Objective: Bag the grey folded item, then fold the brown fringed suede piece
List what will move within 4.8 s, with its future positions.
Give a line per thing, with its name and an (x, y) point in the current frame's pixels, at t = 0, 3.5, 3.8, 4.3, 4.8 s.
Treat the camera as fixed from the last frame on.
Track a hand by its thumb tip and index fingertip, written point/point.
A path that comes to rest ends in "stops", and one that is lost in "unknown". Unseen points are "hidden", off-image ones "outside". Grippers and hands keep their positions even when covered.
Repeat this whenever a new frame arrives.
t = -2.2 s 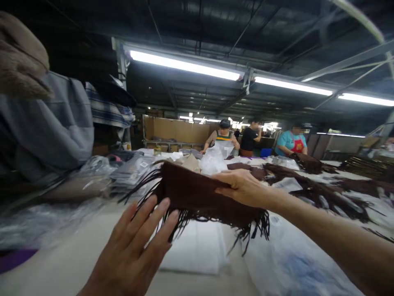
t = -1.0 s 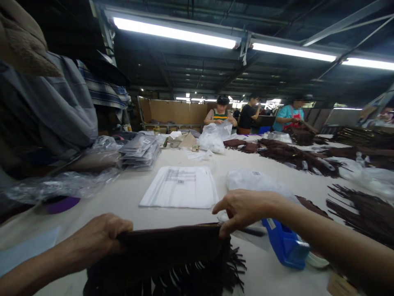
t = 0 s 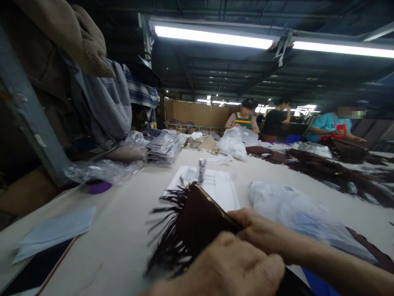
brown fringed suede bag: (206, 230) (200, 273) (183, 278) (182, 275) (182, 271)
left hand: (260, 292)/(274, 274) (215, 273)/(220, 248) (202, 271)/(207, 246) (169, 252)/(175, 238) outside
right hand: (240, 248)/(224, 242) (225, 267)/(228, 259) (218, 259)/(216, 239) (190, 267)/(195, 242) (190, 266)/(196, 243)

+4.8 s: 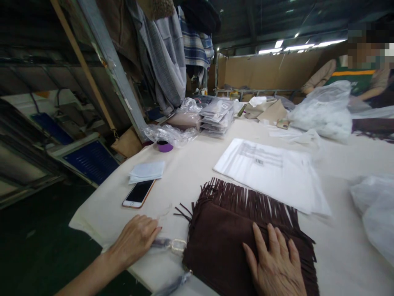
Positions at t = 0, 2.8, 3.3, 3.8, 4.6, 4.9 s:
brown fringed suede bag: (240, 247) hidden (236, 246) (238, 244) (252, 261) (248, 252)
left hand: (162, 225)/(155, 236) (152, 247)/(155, 249) (185, 241)/(202, 260) (203, 220)/(204, 204) (202, 205)/(197, 202) (209, 205)/(205, 211)

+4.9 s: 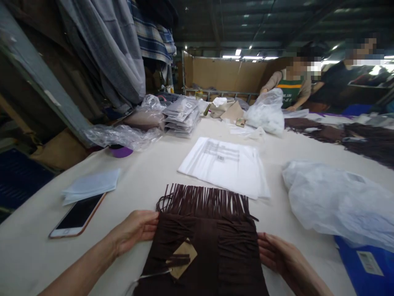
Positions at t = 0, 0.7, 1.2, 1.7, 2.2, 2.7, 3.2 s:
brown fringed suede bag: (203, 251) (207, 209) (211, 225) (207, 265) (217, 253) (207, 245) (216, 244)
left hand: (164, 213)/(164, 219) (195, 188)/(202, 199) (203, 242)/(221, 236) (155, 282)/(155, 237) (170, 257)/(172, 216) unknown
right hand: (264, 232)/(258, 237) (227, 197)/(217, 205) (226, 258)/(208, 238) outside/(277, 271) (275, 270)/(273, 252) outside/(288, 286) (214, 270)/(202, 257)

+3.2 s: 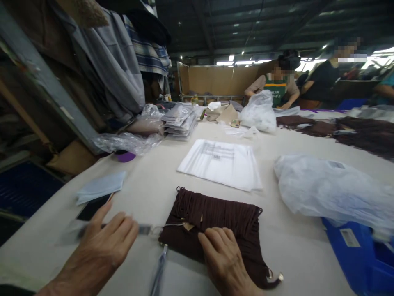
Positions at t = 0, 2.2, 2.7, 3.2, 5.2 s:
brown fringed suede bag: (212, 230) hidden (232, 213) (216, 213) hidden

